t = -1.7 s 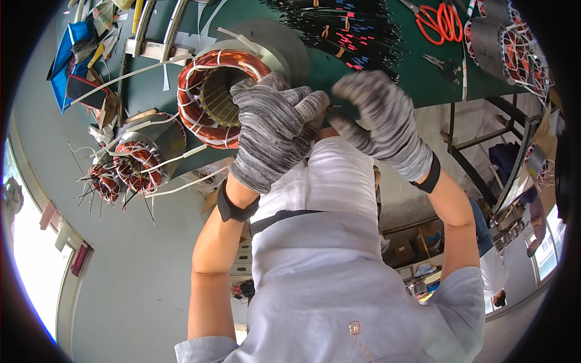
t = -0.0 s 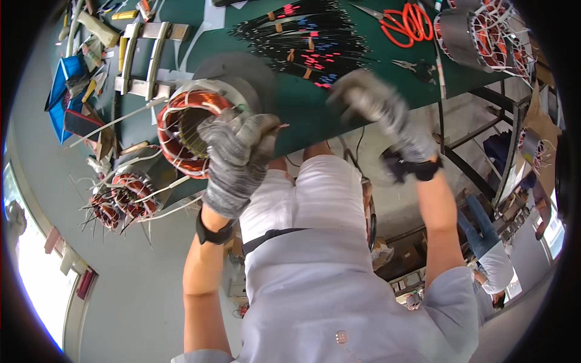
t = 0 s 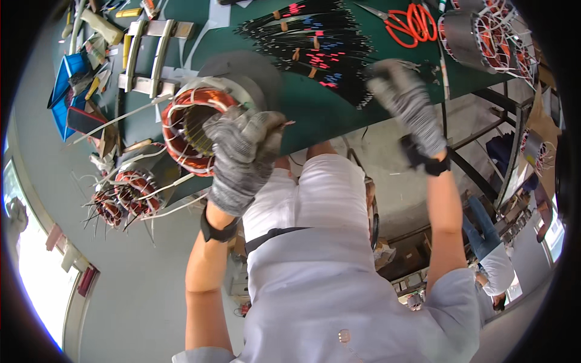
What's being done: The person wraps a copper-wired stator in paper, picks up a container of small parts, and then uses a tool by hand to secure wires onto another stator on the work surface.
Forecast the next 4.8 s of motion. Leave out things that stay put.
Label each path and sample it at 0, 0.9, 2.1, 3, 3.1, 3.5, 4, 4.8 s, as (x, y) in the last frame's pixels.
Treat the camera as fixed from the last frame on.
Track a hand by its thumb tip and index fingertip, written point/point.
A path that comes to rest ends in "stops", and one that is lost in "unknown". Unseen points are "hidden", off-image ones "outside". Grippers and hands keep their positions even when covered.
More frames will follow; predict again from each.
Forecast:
dark-handled needle-nose pliers: (417, 71) (321, 131) (291, 114) (293, 109) (293, 110) (296, 112) (405, 51) (419, 60)
left hand: (279, 129)/(282, 122) (289, 129)/(291, 115) (278, 125)/(279, 114) (276, 121)/(280, 112) (277, 121)/(280, 112) (274, 124)/(279, 110) (260, 113)/(258, 104) (321, 58)/(330, 55)
right hand: (374, 85)/(374, 71) (325, 157)/(318, 124) (301, 121)/(293, 101) (303, 93)/(287, 80) (304, 99)/(292, 85) (316, 120)/(312, 97) (398, 58)/(403, 44) (388, 94)/(392, 89)

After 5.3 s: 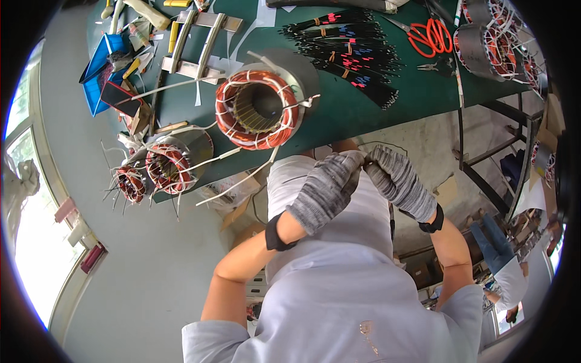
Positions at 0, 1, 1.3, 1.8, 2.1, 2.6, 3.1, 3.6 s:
thin black lead wire: (365, 158) (224, 188) (305, 142) (352, 143) (356, 160) (345, 175) (340, 181) (349, 190)
left hand: (356, 171)/(365, 159) (217, 197)/(220, 191) (294, 155)/(296, 142) (340, 157)/(343, 150) (343, 167)/(346, 159) (329, 183)/(331, 180) (332, 188)/(337, 181) (331, 193)/(339, 186)
right hand: (368, 172)/(367, 162) (317, 186)/(310, 167) (302, 188)/(305, 172) (368, 166)/(356, 166) (367, 172)/(371, 166) (377, 171)/(375, 170) (355, 184)/(354, 180) (360, 184)/(355, 188)

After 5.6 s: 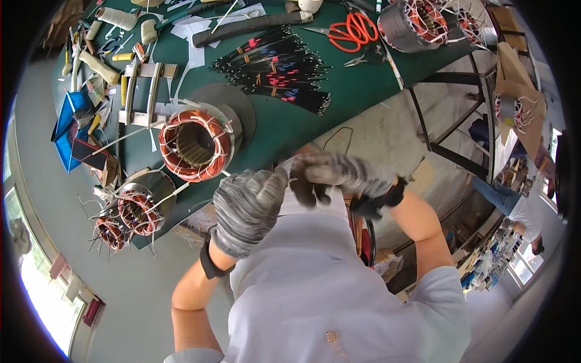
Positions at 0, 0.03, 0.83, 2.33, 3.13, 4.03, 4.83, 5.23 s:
copper-wound stator with white leads: (197, 142) (197, 142) (197, 142) (197, 142) (197, 142) (197, 142) (209, 129) (206, 138)
dark-handled needle-nose pliers: (361, 60) (361, 60) hidden (258, 182) (241, 192) (301, 191) (361, 65) (361, 65)
thin black lead wire: hidden hidden (254, 188) (254, 175) hidden hidden (203, 100) (203, 100)
left hand: (274, 182)/(279, 172) (273, 182)/(277, 171) (246, 193)/(254, 184) (247, 184)/(253, 180) (246, 202)/(255, 192) (237, 187)/(239, 173) (190, 137)/(174, 126) (329, 110)/(329, 89)
right hand: (308, 170)/(305, 169) (311, 166)/(308, 168) (313, 148)/(300, 139) (286, 181)/(270, 159) (260, 157)/(240, 145) (314, 195)/(300, 204) (318, 77)/(320, 71) (307, 65)/(309, 59)

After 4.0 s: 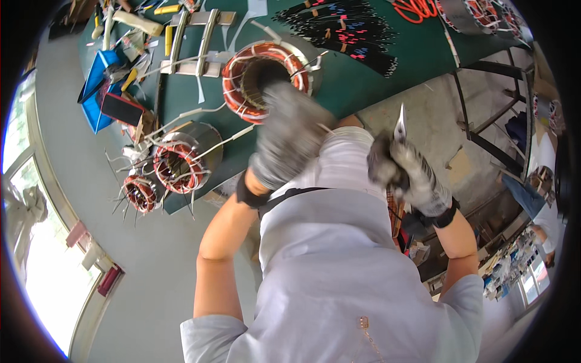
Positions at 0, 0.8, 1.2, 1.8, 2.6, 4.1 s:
copper-wound stator with white leads: (267, 80) (281, 68) (276, 78) stops
dark-handled needle-nose pliers: (400, 132) (421, 35) stops
thin black lead wire: hidden hidden hidden (407, 58) (248, 232) (360, 87)
left hand: (315, 131)/(320, 115) (264, 70)/(242, 60) (395, 72)/(396, 52) (367, 43)/(360, 27) (243, 263)/(242, 255) (352, 92)/(356, 85)
right hand: (399, 145)/(378, 158) (376, 44)/(377, 38) (365, 31)/(366, 26) (429, 73)/(431, 71) (317, 170)/(323, 157) (374, 85)/(372, 82)

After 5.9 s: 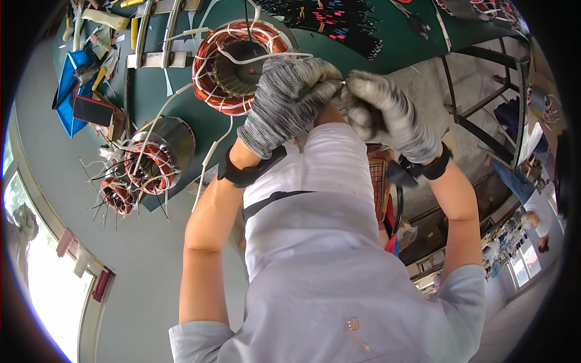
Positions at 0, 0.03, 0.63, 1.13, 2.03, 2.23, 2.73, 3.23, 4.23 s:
dark-handled needle-nose pliers: (410, 17) (410, 17) (410, 17) (410, 17) (389, 48) (380, 52) (351, 63) (339, 59) (318, 48)
thin black lead wire: (342, 82) (342, 82) (340, 83) (332, 84) (324, 64) (327, 64) (332, 60) (324, 61) hidden
left hand: (331, 89)/(334, 78) (331, 89)/(333, 78) (333, 91)/(335, 81) (324, 91)/(327, 77) (318, 71)/(325, 59) (317, 68)/(329, 58) (328, 70)/(336, 56) (322, 69)/(327, 62) (308, 65)/(311, 70)
right hand: (345, 93)/(351, 79) (346, 94)/(351, 80) (349, 88)/(352, 83) (345, 106)/(343, 102) (379, 73)/(370, 64) (377, 68)/(370, 52) (359, 84)/(355, 58) (344, 68)/(330, 48) (316, 35)/(300, 9)

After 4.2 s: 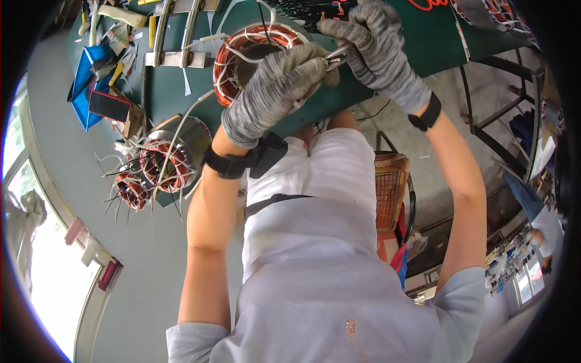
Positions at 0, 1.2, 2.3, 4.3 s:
dark-handled needle-nose pliers: (338, 57) (420, 29) hidden hidden
thin black lead wire: hidden hidden (358, 7) (349, 104)
left hand: (327, 75)/(330, 80) (324, 54)/(329, 45) (348, 28)/(341, 13) (341, 115)/(341, 104)
right hand: (335, 43)/(320, 16) (416, 39)/(417, 26) (373, 8)/(374, 7) (359, 130)/(357, 121)

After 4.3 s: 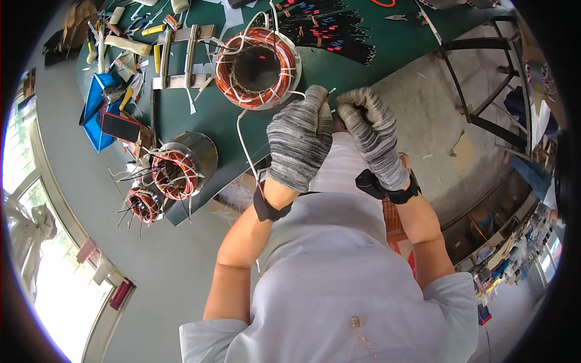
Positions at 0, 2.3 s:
thin black lead wire: (329, 93) (337, 110)
left hand: (323, 103)/(322, 95) (325, 123)/(332, 110)
right hand: (341, 115)/(338, 108) (340, 124)/(341, 133)

